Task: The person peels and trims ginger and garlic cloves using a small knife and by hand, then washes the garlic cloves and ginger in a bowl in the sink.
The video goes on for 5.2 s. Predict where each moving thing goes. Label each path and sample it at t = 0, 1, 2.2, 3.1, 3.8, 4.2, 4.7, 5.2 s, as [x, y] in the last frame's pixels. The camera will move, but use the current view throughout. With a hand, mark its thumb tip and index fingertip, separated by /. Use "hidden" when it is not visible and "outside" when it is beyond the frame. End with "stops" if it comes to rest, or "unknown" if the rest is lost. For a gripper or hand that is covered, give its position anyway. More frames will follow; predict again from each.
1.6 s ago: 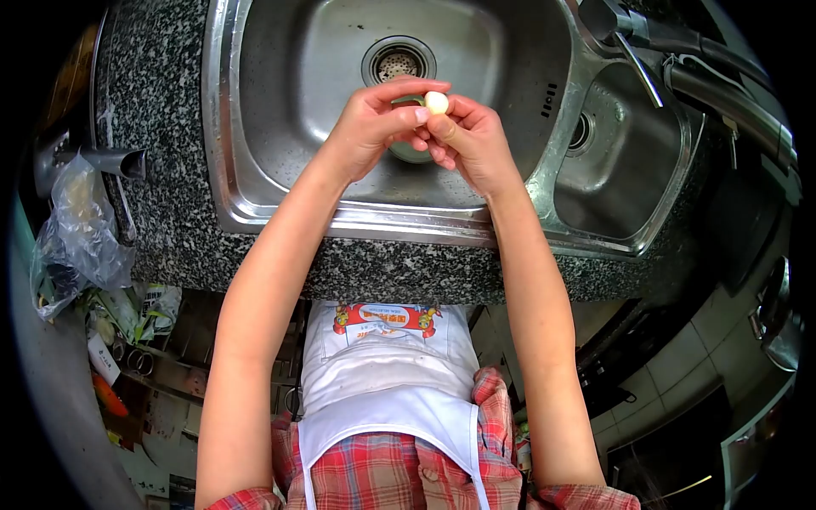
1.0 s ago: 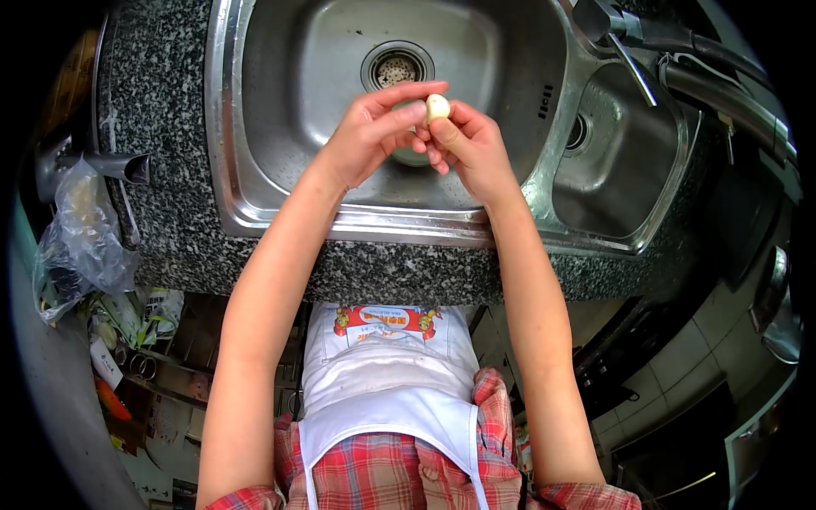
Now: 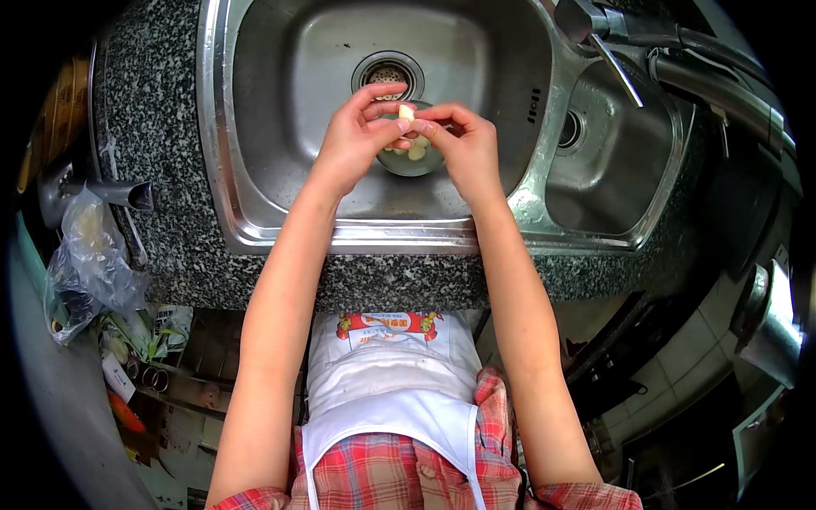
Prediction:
left hand: [409, 120]/[404, 89] [403, 120]/[418, 101] [416, 138]/[410, 122] [404, 119]/[405, 103] [389, 148]/[390, 131] [380, 151]/[382, 132] [394, 146]/[383, 141] [404, 126]/[406, 148]
right hand: [418, 125]/[420, 119] [440, 108]/[436, 108] [420, 122]/[413, 124] [428, 111]/[422, 116] [416, 137]/[417, 123] [428, 142]/[429, 124] [429, 132]/[420, 114] [416, 123]/[415, 140]

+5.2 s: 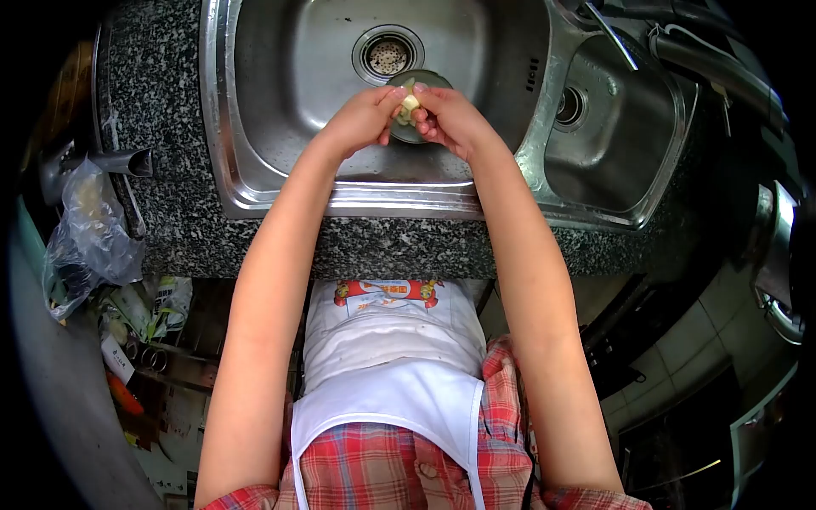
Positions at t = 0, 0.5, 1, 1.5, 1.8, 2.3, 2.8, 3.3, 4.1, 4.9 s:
peeled garlic clove: [411, 102] [459, 40] hidden hidden hidden hidden hidden hidden hidden hidden
peeled garlic clove: hidden hidden hidden hidden hidden hidden [417, 105] [428, 85] hidden hidden
peeled yellow ginger piece: [404, 90] [402, 84] [402, 84] [402, 84] [416, 96] hidden hidden hidden [409, 103] [412, 106]
bunch of peeled garlic cloves: [404, 115] [410, 108] [420, 103] [429, 106] [428, 99] [411, 78] [411, 78] [411, 78] [417, 101] [415, 116]
left hand: [403, 92]/[405, 114] [397, 106]/[397, 96] [402, 107]/[400, 92] [420, 93]/[424, 86] [417, 99]/[413, 100] [415, 99]/[405, 121] [416, 81]/[420, 122] [398, 80]/[410, 92] [388, 100]/[391, 92] [402, 99]/[414, 93]
right hand: [415, 90]/[413, 106] [424, 106]/[419, 86] [462, 32]/[459, 23] [442, 123]/[443, 104] [442, 114]/[441, 107] [417, 115]/[408, 88] [419, 102]/[416, 90] [431, 94]/[421, 90] [427, 117]/[439, 94] [414, 115]/[417, 94]

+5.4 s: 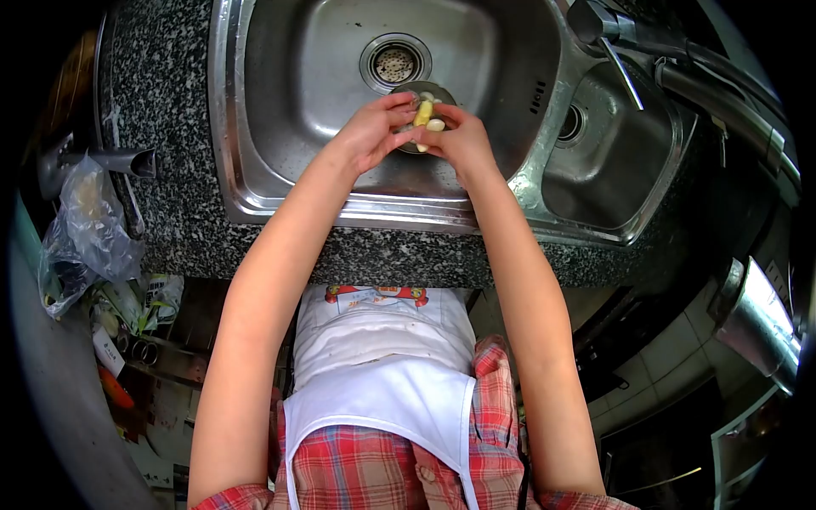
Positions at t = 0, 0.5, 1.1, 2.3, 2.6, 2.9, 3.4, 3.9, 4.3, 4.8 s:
peeled garlic clove: hidden hidden hidden [423, 124] [425, 122] [416, 123] [417, 120] [406, 126] hidden hidden
bunch of peeled garlic cloves: [424, 125] [430, 118] [430, 118] [430, 118] [430, 118] [430, 118] [430, 118] [430, 118] [422, 134] [410, 137]
left hand: [408, 111]/[416, 99] [412, 134]/[410, 115] [423, 119]/[420, 117] [427, 127]/[416, 112] [418, 121]/[415, 116] [415, 123]/[418, 123] [402, 112]/[411, 110] [408, 129]/[407, 125] [410, 121]/[416, 107] [372, 120]/[369, 101]
right hand: [417, 132]/[430, 109] [455, 115]/[449, 118] [437, 122]/[427, 120] [426, 135]/[427, 120] [423, 131]/[426, 129] [413, 126]/[412, 135] [427, 119]/[416, 119] [428, 132]/[432, 101] [425, 131]/[429, 97] [437, 131]/[425, 103]

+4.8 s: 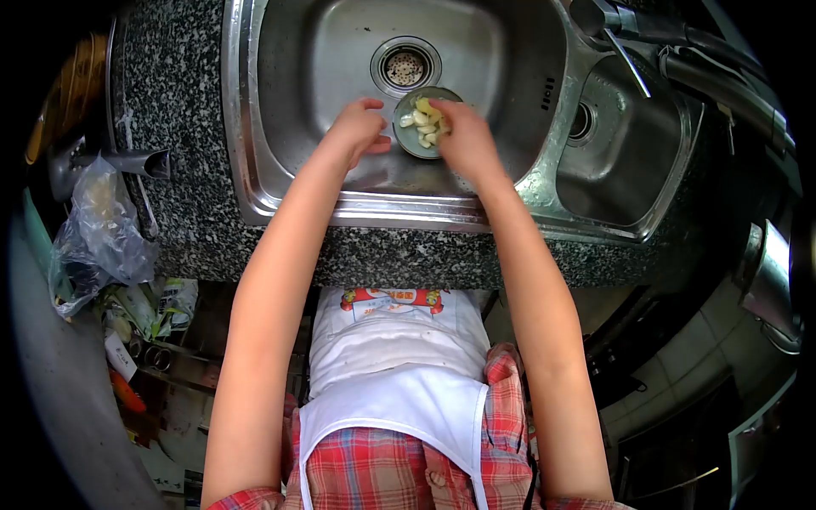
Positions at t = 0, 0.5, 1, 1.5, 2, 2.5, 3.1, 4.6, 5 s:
small grey-green bowl: [427, 122] [427, 121] [407, 82] [370, 53] [355, 36] [360, 11] [347, 8] [453, 125] [451, 108]
peeled yellow ginger piece: [426, 107] [420, 113] [397, 72] [349, 57] [322, 46] [305, 25] [325, 29] [433, 114] [422, 106]
bunch of peeled garlic cloves: [426, 127] [413, 126] [400, 62] [378, 34] [353, 7] outside outside [533, 138] [507, 108]
left hand: [385, 122]/[381, 104] [411, 118]/[415, 105] [379, 100]/[379, 78] [358, 78]/[338, 70] [331, 73]/[300, 59] [313, 62]/[290, 39] [317, 74]/[306, 41] [422, 146]/[410, 110] [419, 133]/[409, 100]
right hand: [450, 131]/[437, 104] [467, 120]/[458, 101] [437, 103]/[433, 61] [363, 84]/[368, 41] [341, 82]/[343, 36] [325, 73]/[332, 15] [461, 51]/[431, 2] [480, 119]/[468, 79] [460, 144]/[448, 106]

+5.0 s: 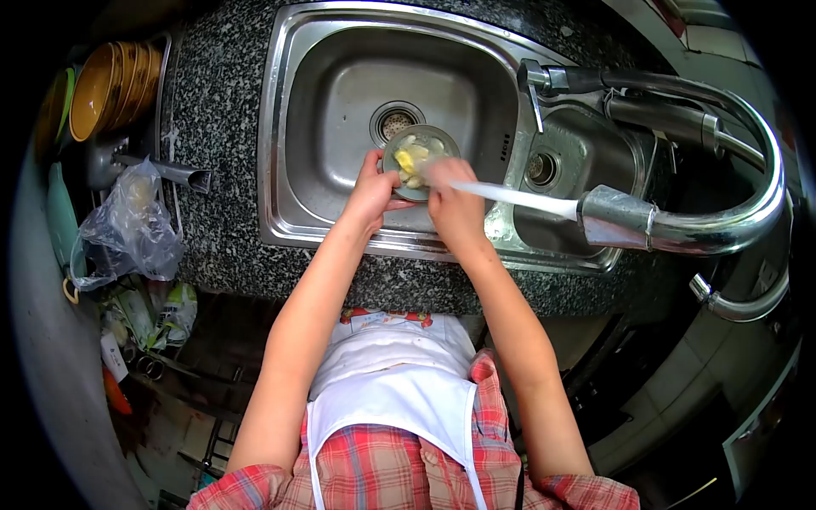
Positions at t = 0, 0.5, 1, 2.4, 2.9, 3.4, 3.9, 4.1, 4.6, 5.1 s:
small grey-green bowl: [421, 162] [420, 164] [416, 164] [411, 156] [402, 155] [409, 158] [398, 157] [396, 155] [392, 152] [395, 147]
bunch of peeled garlic cloves: [420, 161] [411, 159] [419, 164] [388, 156] [392, 151] [403, 149] [388, 146] [388, 144] [381, 144] [371, 142]
left hand: [402, 181]/[397, 155] [402, 180]/[398, 156] [395, 181]/[389, 140] [387, 177]/[388, 142] [381, 175]/[383, 138] [388, 176]/[387, 140] [376, 182]/[376, 144] [372, 181]/[373, 144] [372, 174]/[369, 138] [371, 170]/[372, 133]
right hand: [431, 189]/[423, 160] [443, 179]/[439, 166] [477, 142]/[477, 137] [407, 170]/[403, 139] [420, 157]/[413, 139] [433, 166]/[432, 146] [386, 181]/[398, 139] [385, 181]/[394, 145] [387, 171]/[393, 142] [382, 166]/[391, 126]

